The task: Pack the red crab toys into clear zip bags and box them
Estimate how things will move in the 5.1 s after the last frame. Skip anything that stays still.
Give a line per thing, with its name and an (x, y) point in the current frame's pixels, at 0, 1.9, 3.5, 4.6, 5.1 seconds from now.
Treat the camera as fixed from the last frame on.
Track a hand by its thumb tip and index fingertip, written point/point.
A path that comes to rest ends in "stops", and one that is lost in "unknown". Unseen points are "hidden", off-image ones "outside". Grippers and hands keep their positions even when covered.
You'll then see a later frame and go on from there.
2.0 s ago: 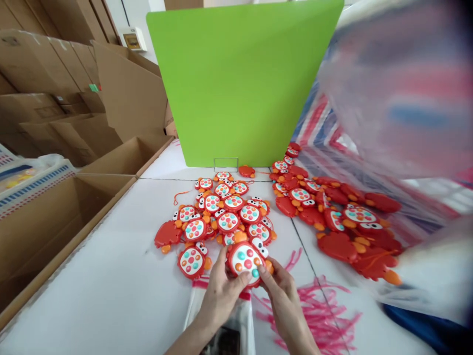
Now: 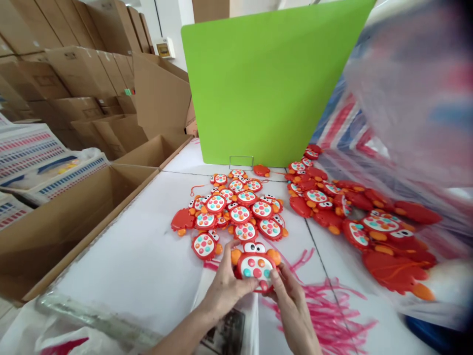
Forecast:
red crab toy: (256, 268) (252, 196) stops
red crab toy: (240, 214) (240, 214) (240, 214) (250, 276) (246, 273)
left hand: (260, 279)/(241, 243) (219, 297)/(219, 269) (235, 304)/(239, 296) (231, 313)/(235, 291) (229, 300)/(237, 284)
right hand: (269, 268)/(269, 257) (242, 337)/(254, 313) (251, 243)/(239, 228) (256, 265)/(258, 260) unknown

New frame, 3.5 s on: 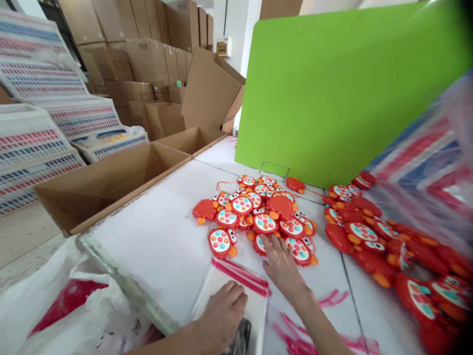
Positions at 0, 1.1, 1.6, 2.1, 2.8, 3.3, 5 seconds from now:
red crab toy: (265, 224) (272, 292) (267, 288) (263, 284) (255, 294) (235, 342) (240, 339)
clear zip bag: hidden (229, 316) (229, 316) (234, 321) (226, 312) (231, 338) (234, 336)
left hand: (242, 314)/(248, 307) (236, 322)/(246, 301) (238, 307)/(250, 294) (245, 316)/(254, 308) (223, 267)/(223, 274) (239, 277)/(234, 288) (229, 286)/(229, 294)
right hand: (272, 257)/(261, 236) (282, 283)/(280, 278) unknown

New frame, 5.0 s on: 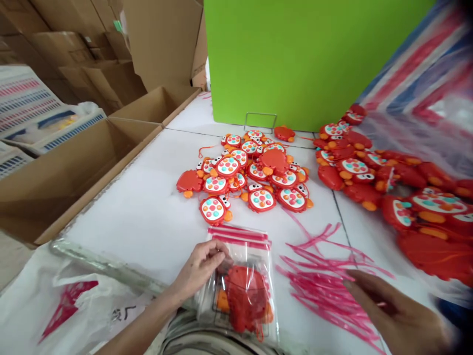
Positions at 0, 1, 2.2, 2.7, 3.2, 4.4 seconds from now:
red crab toy: (246, 296) (230, 292) hidden hidden hidden hidden
red crab toy: (261, 199) (261, 199) hidden hidden (262, 260) (246, 306)
left hand: (228, 252)/(229, 257) (201, 258)/(190, 257) unknown

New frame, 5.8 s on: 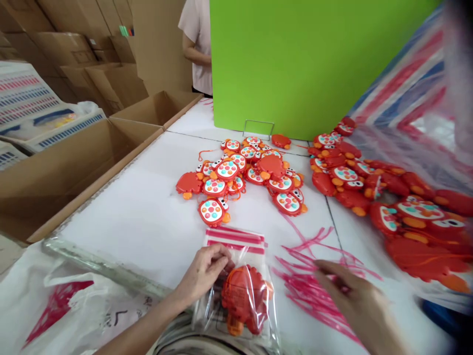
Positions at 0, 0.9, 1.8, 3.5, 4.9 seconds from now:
red crab toy: (245, 297) (235, 296) hidden hidden hidden
red crab toy: (288, 202) (288, 202) (293, 208) (273, 254) (257, 253)
clear zip bag: hidden hidden (232, 268) (235, 290) (228, 286)
left hand: (231, 258)/(231, 262) (216, 264)/(211, 268) (236, 275)/(246, 267) (243, 280)/(248, 279) (229, 239)/(228, 244)
right hand: (319, 272)/(315, 267) (277, 280)/(269, 289) (296, 221)/(293, 200) (281, 267)/(277, 246) (280, 273)/(265, 254)

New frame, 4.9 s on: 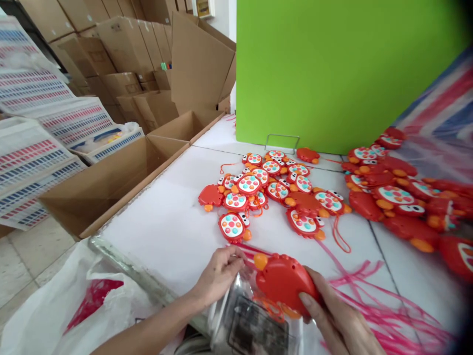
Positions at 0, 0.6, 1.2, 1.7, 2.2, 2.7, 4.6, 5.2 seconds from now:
red crab toy: (305, 202) (305, 202) (305, 202) (305, 202) (305, 202) (305, 202) (299, 199) (290, 266)
red crab toy: (287, 283) (262, 327) (269, 345) (271, 329) (268, 338) (263, 332) (166, 186) (166, 186)
clear zip bag: (253, 316) (252, 323) (262, 343) (263, 332) (262, 332) (261, 328) (166, 186) (166, 186)
clear zip bag: hidden hidden hidden hidden hidden hidden (263, 291) (263, 320)
left hand: (255, 260)/(253, 266) (257, 279)/(264, 284) (260, 289)/(266, 300) (254, 279)/(254, 286) (258, 294)/(258, 303) (247, 281)/(248, 289) (268, 301)/(268, 304) (268, 301)/(273, 301)
right hand: (317, 314)/(296, 285) (273, 289)/(265, 287) (273, 281)/(268, 285) unknown

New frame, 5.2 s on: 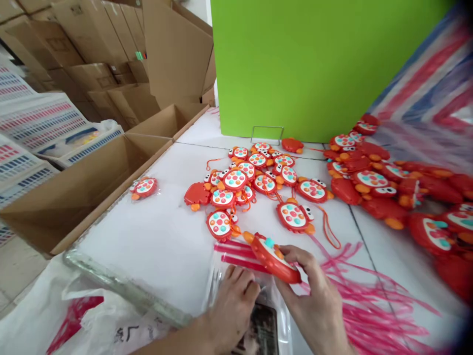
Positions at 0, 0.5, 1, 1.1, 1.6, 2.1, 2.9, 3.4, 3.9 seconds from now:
red crab toy: (274, 257) (298, 314) (277, 278) (272, 269) (267, 288) (257, 301) (252, 323) (253, 314) (254, 317)
clear zip bag: (251, 314) (249, 322) (253, 322) (252, 324) (240, 333) (244, 320) (244, 323) (245, 310) (246, 321)
left hand: (256, 294)/(260, 293) (241, 291)/(245, 277) (253, 293)/(257, 297) (255, 302)/(260, 301) (219, 265)/(222, 270) (238, 260)/(241, 270) (245, 275)/(250, 283) (230, 268)/(235, 276) (235, 276)/(235, 283)
right hand: (282, 269)/(284, 261) (303, 327)/(303, 298) unknown

